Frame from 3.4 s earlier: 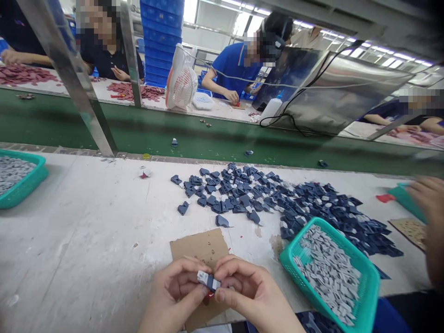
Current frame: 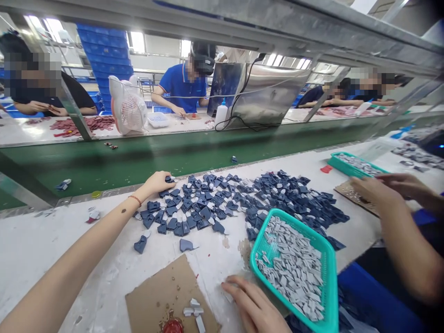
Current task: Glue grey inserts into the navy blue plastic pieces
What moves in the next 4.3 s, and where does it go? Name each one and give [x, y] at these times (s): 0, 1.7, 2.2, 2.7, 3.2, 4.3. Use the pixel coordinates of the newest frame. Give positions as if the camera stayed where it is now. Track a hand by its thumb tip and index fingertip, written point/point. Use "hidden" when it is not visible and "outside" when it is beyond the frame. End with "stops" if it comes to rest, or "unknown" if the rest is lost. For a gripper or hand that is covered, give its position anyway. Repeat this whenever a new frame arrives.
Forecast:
navy blue plastic piece with grey tip: [169, 179] [143, 312] [136, 317] [128, 322] [137, 326] outside
small grey insert: hidden [227, 307] [210, 316] [191, 327] outside outside
left hand: [176, 184]/[171, 184] [135, 301]/[148, 291] [125, 306]/[144, 288] [126, 315]/[138, 296] [133, 325]/[140, 314] outside/[152, 326]
right hand: [243, 302]/[221, 288] [236, 316]/[226, 309] unknown

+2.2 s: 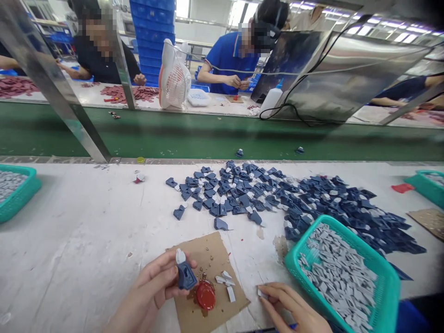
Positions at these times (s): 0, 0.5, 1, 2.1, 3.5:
navy blue plastic piece with grey tip: [185, 273] [177, 274] [184, 280] [202, 294] [207, 296]
small grey insert: [243, 295] [225, 298] [205, 300] [212, 293] hidden
left hand: [179, 262]/[188, 252] [178, 269]/[182, 257] [185, 278]/[185, 271] [206, 291]/[201, 285] [209, 296]/[209, 287]

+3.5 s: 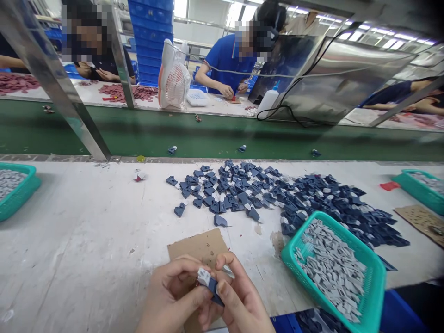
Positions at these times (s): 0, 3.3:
navy blue plastic piece with grey tip: [212, 285] [132, 148]
left hand: [213, 285]/[212, 278] [211, 160]/[209, 158]
right hand: [218, 277]/[214, 271] [344, 284]/[330, 276]

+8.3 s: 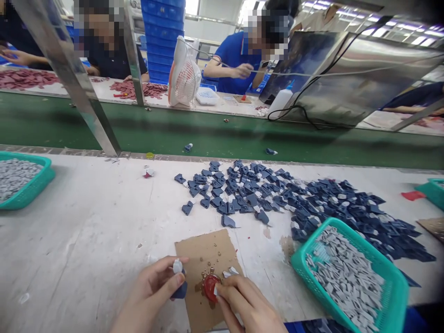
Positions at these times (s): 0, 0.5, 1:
navy blue plastic piece with grey tip: [179, 281] [176, 268] [194, 269]
left hand: [184, 271]/[189, 261] [184, 257]/[187, 248] [196, 267]/[193, 259]

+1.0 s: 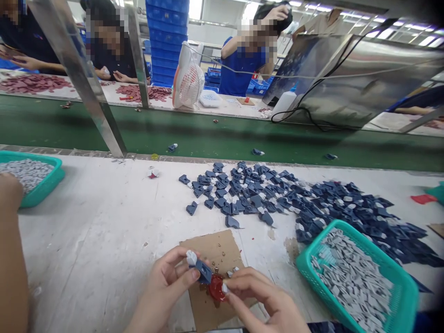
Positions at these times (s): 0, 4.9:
left hand: [202, 265]/[199, 258] [187, 217]/[193, 215]

